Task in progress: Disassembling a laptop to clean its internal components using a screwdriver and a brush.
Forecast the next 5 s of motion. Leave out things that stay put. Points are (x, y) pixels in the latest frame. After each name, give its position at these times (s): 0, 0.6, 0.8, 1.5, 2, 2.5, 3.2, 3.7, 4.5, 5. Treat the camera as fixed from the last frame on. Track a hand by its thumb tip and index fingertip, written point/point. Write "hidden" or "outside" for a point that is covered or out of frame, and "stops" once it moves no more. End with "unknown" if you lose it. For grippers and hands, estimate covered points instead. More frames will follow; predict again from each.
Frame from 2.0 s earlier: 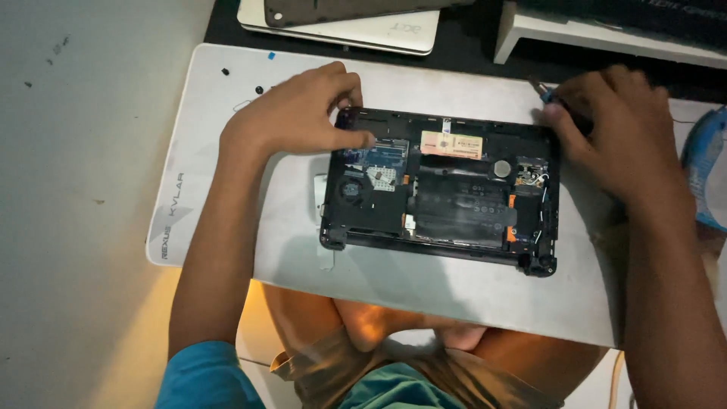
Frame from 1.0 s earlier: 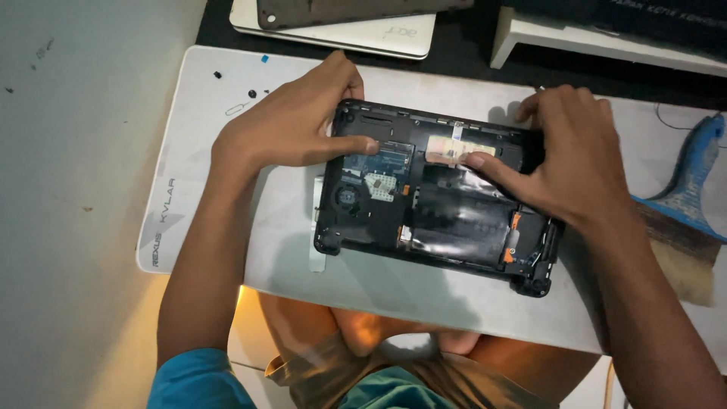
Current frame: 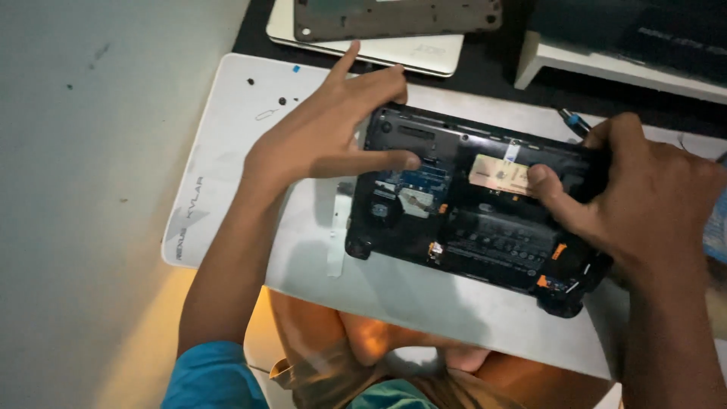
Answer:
small blue and black HP laptop: (479, 208) (479, 211) (479, 210) (474, 204) (504, 201) (473, 222) (467, 203) (468, 196) (497, 205) (480, 170)
paintbrush with blue handle: (716, 233) (716, 233) (716, 233) (716, 233) (716, 233) (716, 233) (716, 233) (716, 233) (716, 233) outside
left hand: (415, 178)/(391, 112) (376, 124)/(396, 125) (379, 120)/(392, 124) (392, 83)/(389, 114) (411, 148)/(407, 131) (430, 134)/(408, 112) (434, 84)/(431, 40) (418, 87)/(422, 100) (483, 95)/(458, 29) (469, 56)/(420, 27)
right hand: (531, 170)/(606, 147) (532, 167)/(599, 147) (527, 169)/(594, 148) (530, 171)/(578, 127) (542, 244)/(603, 264) (490, 317)/(497, 319) (483, 332)/(490, 315) (436, 311)/(462, 221) (638, 239)/(656, 234) (688, 236)/outside

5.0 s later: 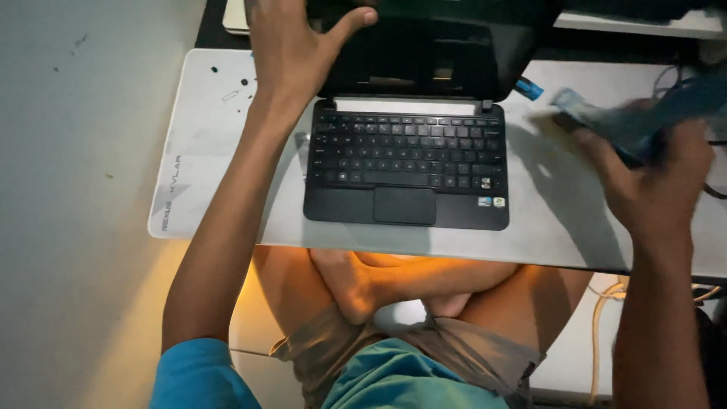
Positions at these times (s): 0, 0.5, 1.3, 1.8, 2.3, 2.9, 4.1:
small blue and black HP laptop: (409, 114) (414, 109) (362, 112) (372, 106) (376, 118) (418, 169) (421, 127)
paintbrush with blue handle: (625, 125) (314, 82) (525, 114) (275, 153) (597, 119) (613, 126) (638, 108)
left hand: (375, 16)/(333, 1) (260, 23)/(322, 48) (283, 32)/(325, 21) (289, 32)/(318, 1) (374, 15)/(360, 23) (392, 224)/(387, 198) (379, 60)/(368, 84)
right hand: (584, 137)/(626, 108) (325, 123)/(313, 74) (512, 148)/(536, 118) (296, 176)/(280, 135) (590, 142)/(594, 97) (610, 121)/(645, 106) (600, 107)/(638, 85)

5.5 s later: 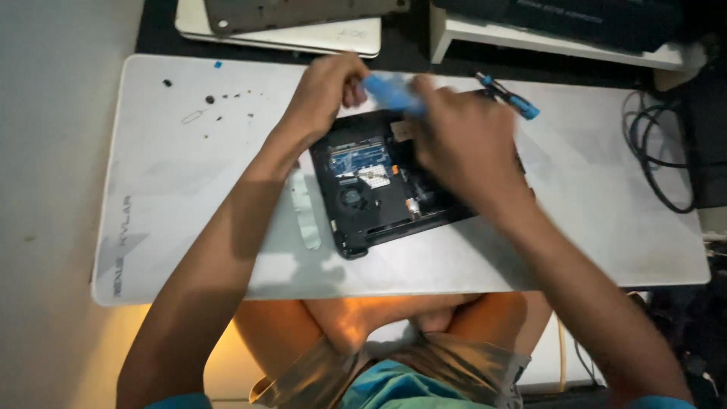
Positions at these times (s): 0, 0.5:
paintbrush with blue handle: (400, 100) (348, 226)
left hand: (354, 63)/(370, 87) (326, 47)/(362, 69)
right hand: (424, 115)/(423, 84) (329, 237)/(316, 205)

